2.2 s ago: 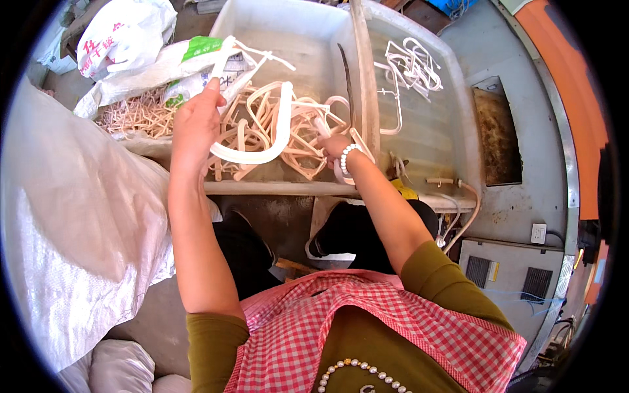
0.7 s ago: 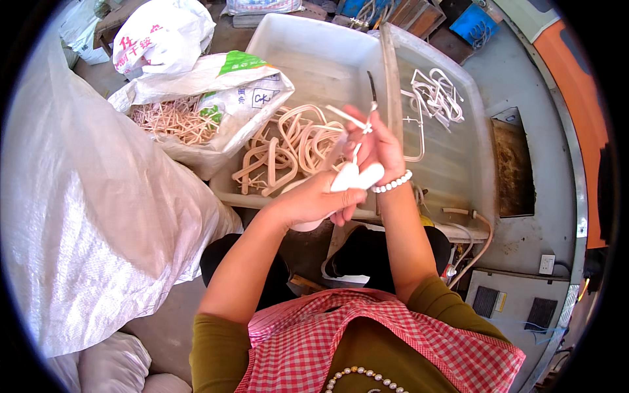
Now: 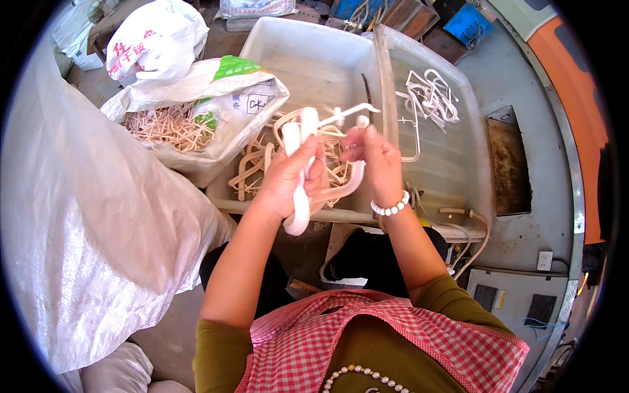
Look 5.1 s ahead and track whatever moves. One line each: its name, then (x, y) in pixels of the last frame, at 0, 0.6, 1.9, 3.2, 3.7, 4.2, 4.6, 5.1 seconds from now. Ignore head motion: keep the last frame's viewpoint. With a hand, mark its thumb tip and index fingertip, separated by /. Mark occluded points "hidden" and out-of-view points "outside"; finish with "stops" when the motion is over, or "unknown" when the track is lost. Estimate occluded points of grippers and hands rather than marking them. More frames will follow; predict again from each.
bunch of pale pink plastic handles: (303, 172) (324, 173) (247, 143) (302, 162) (302, 166) (312, 172) (311, 174) (316, 182)
left hand: (310, 137)/(318, 155) (342, 175)/(334, 182) (262, 112)/(263, 124) (320, 143)/(314, 141) (268, 115)/(281, 118) (277, 119)/(289, 130) (273, 122)/(289, 130) (252, 121)/(277, 124)
right hand: (363, 134)/(352, 130) (372, 141)/(370, 129) (299, 134)/(303, 135) (407, 131)/(405, 119) (381, 172)/(357, 160) (397, 143)/(373, 135) (400, 139)/(379, 143) (373, 211)/(361, 186)

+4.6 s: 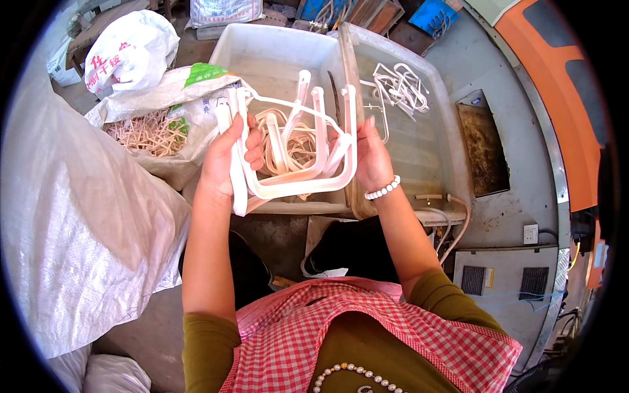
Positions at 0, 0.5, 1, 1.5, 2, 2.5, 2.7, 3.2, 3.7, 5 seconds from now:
bunch of pale pink plastic handles: (275, 162) (280, 169) (279, 168) (287, 179) (292, 177) (286, 163) (281, 160) (274, 160) (254, 157) (235, 149)
left hand: (235, 116)/(251, 122) (216, 116)/(238, 117) (214, 117)/(232, 116) (261, 138)/(282, 150) (307, 159)/(306, 161) (298, 145)/(301, 140) (295, 145)/(293, 136) (310, 179)/(301, 155) (269, 140)/(260, 131) (255, 134)/(247, 128)
right hand: (360, 123)/(340, 129) (340, 194)/(326, 172) (338, 190)/(338, 155) (405, 181)/(394, 168) (457, 115)/(464, 112) (308, 185)/(307, 177) (330, 161)/(319, 161) (329, 122)/(323, 124) (252, 56)/(258, 37) (292, 151)/(286, 159)

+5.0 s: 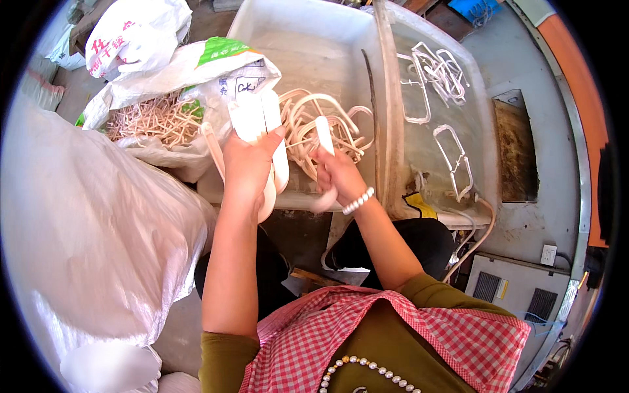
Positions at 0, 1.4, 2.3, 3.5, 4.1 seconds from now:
bunch of pale pink plastic handles: (258, 147) (285, 172) (305, 163) (259, 156) (258, 151)
pale pink U-shaped plastic handle: (325, 157) (380, 134) (335, 135) hidden hidden
left hand: (282, 130)/(272, 120) (300, 174)/(301, 149) (319, 147)/(320, 130) (281, 132)/(269, 116) (276, 124)/(267, 110)
right hand: (324, 146)/(315, 155) (385, 123)/(393, 126) (331, 155)/(333, 130) (318, 50)/(317, 40) (303, 163)/(306, 159)

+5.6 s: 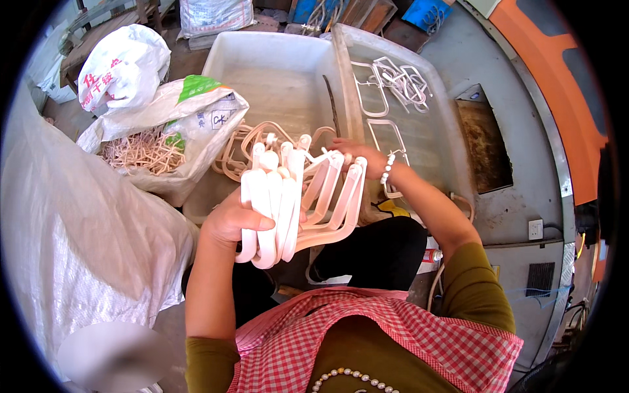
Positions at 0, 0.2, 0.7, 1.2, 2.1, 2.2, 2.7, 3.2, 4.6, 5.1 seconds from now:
bunch of pale pink plastic handles: (282, 201) (267, 189) (271, 188) (278, 184) (251, 198) (273, 193) (270, 181) (306, 222) (358, 266) (351, 288)
pale pink U-shaped plastic handle: hidden (357, 102) (371, 129) (319, 148) hidden hidden hidden hidden hidden hidden
left hand: (270, 222)/(295, 185) (275, 196)/(282, 172) (283, 181)/(284, 163) (284, 180)/(285, 155) (292, 182)/(292, 163) (307, 186)/(299, 158) (285, 164)/(282, 147) (316, 210)/(314, 198) (260, 256)/(341, 261) (336, 323)/(375, 272)
right hand: (340, 167)/(331, 152) (366, 144)/(367, 134) (359, 115)/(364, 118) (291, 140)/(274, 144) (265, 209)/(255, 194) (334, 110)/(330, 69) (283, 154)/(279, 138) (323, 222)/(306, 201) (339, 265)/(324, 257) (321, 288)/(305, 280)

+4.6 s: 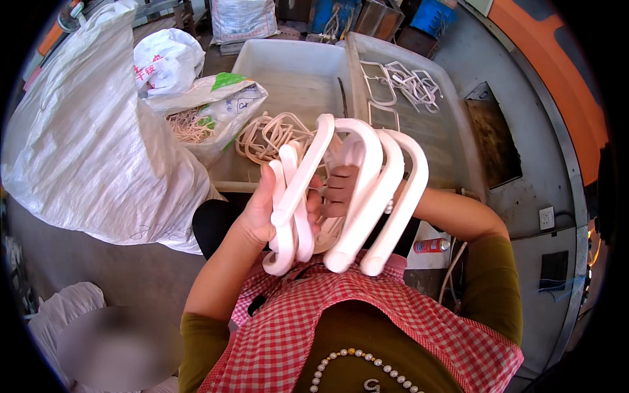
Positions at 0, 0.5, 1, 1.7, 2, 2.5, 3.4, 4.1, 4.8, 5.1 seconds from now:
bunch of pale pink plastic handles: (339, 196) (333, 217) (321, 192) (312, 191) (316, 189) (316, 199) (297, 188) (317, 151) (301, 161) (298, 162)
yellow cloth with black edge: (397, 193) (397, 193) (397, 193) (397, 193) (397, 193) (397, 193) (397, 193) (399, 158) (332, 134) (334, 138)
left hand: (253, 161)/(320, 181) (304, 220)/(354, 202) (292, 184)/(361, 183) (315, 201)/(352, 172) (323, 223)/(359, 191) (322, 258)/(365, 220) (336, 237)/(342, 213) (342, 196)/(345, 186) (328, 202)/(331, 193) (326, 203)/(329, 194)
right hand: (327, 206)/(314, 196) (310, 225)/(296, 215) (289, 190)/(275, 181) (290, 207)/(276, 199) (355, 146)/(346, 131) (337, 176)/(305, 116) (428, 178)/(432, 175) (408, 149)/(408, 150) (328, 126)/(328, 121) (330, 127)/(324, 121)

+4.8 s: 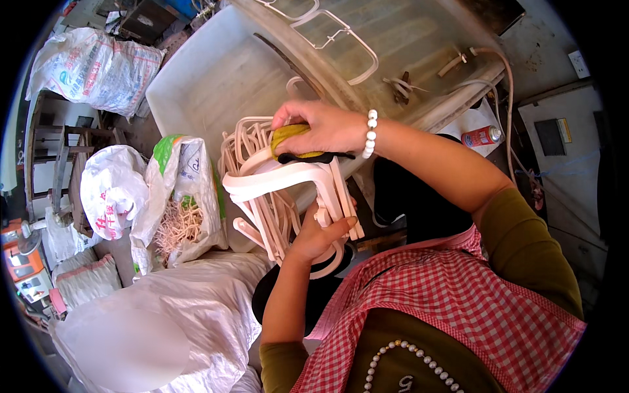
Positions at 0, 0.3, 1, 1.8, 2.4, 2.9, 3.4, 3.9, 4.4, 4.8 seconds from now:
bunch of pale pink plastic handles: (292, 196) (291, 199) (291, 199) (282, 196) (289, 201) (292, 198) (287, 196) (284, 189) (285, 181) (301, 191)
yellow cloth with black edge: (297, 143) (303, 145) (293, 145) (303, 130) (315, 144) (315, 143) (312, 114) (308, 102) (412, 111) (412, 111)
left hand: (353, 221)/(349, 200) (352, 222)/(348, 201) (352, 223)/(348, 201) (347, 215)/(339, 191) (353, 223)/(348, 201) (355, 223)/(352, 202) (353, 222)/(349, 197) (346, 205)/(336, 184) (321, 190)/(314, 176) (334, 193)/(328, 178)
right hand: (283, 150)/(279, 134) (287, 146)/(274, 139) (282, 154)/(277, 138) (291, 118)/(281, 110) (296, 152)/(285, 139) (295, 149)/(285, 136) (297, 88)/(295, 98) (298, 100)/(300, 85) (428, 98)/(430, 103) (426, 104)/(428, 102)

